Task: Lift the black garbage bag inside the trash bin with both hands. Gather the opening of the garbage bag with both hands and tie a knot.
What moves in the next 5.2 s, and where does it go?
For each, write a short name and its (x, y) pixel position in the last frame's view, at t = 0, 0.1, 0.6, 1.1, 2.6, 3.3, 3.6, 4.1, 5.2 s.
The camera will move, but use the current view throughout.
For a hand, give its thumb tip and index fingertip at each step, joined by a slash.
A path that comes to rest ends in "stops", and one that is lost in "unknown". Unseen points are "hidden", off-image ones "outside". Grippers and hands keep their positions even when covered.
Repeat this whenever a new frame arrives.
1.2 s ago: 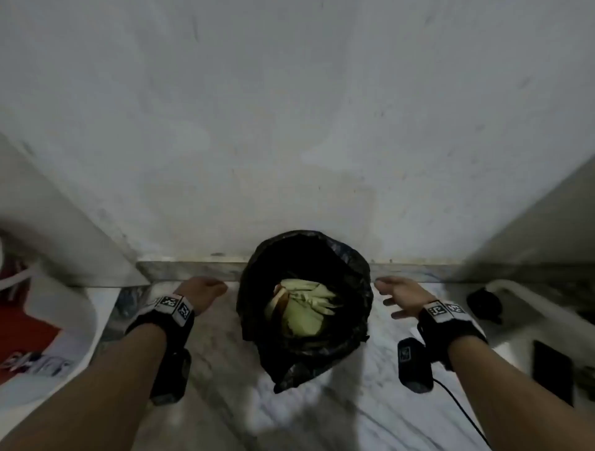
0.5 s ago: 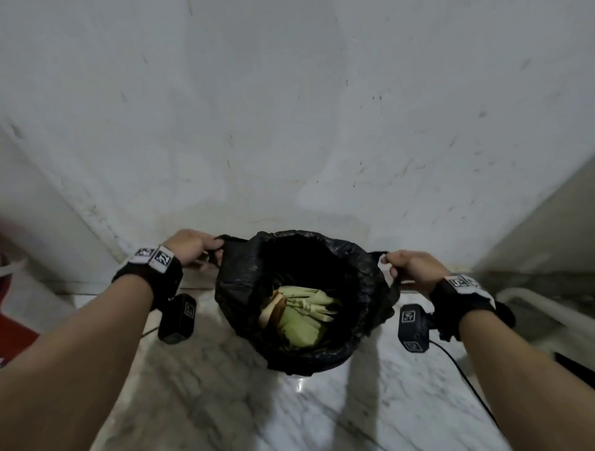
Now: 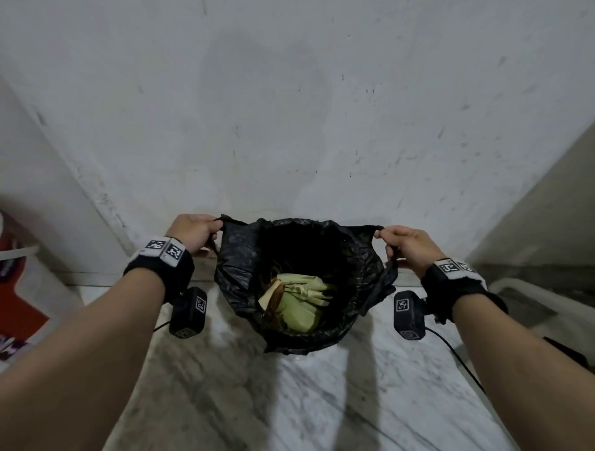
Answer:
black garbage bag: (301, 284) (304, 282) (302, 298) (299, 310) (303, 288) (302, 297) (300, 300) (300, 302) (305, 303)
left hand: (224, 223)/(226, 229) (231, 212)/(233, 218) (202, 271)/(200, 274) (193, 218)/(196, 218) (278, 206)/(277, 209) (228, 254)/(229, 258) (239, 232)/(240, 235) (257, 226)/(258, 246) (259, 229)/(263, 236)
right hand: (381, 231)/(374, 237) (375, 223)/(366, 226) (406, 268)/(408, 273) (398, 224)/(392, 237) (330, 215)/(331, 221) (383, 262)/(379, 264) (381, 238)/(378, 234) (351, 250)/(356, 256) (374, 222)/(374, 228)

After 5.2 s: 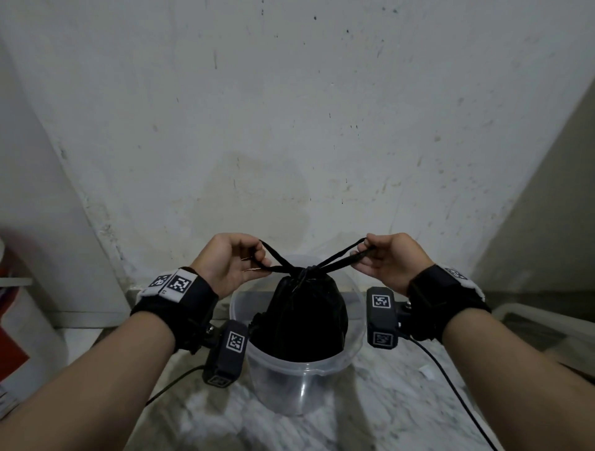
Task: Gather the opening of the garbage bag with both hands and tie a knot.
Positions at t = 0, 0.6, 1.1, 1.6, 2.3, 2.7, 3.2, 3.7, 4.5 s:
left hand: (257, 245)/(260, 250) (257, 241)/(264, 246) (311, 262)/(318, 248) (308, 255)/(317, 255) (295, 258)/(300, 262) (265, 259)/(269, 258) (257, 260)/(259, 264) (237, 280)/(239, 285) (244, 306)/(236, 310)
right hand: (366, 239)/(366, 243) (356, 253)/(353, 252) (331, 226)/(326, 224) (318, 249)/(301, 221) (311, 261)/(312, 259) (331, 284)/(332, 282) (340, 258)/(349, 258) (362, 282)/(362, 284) (355, 306)/(364, 293)

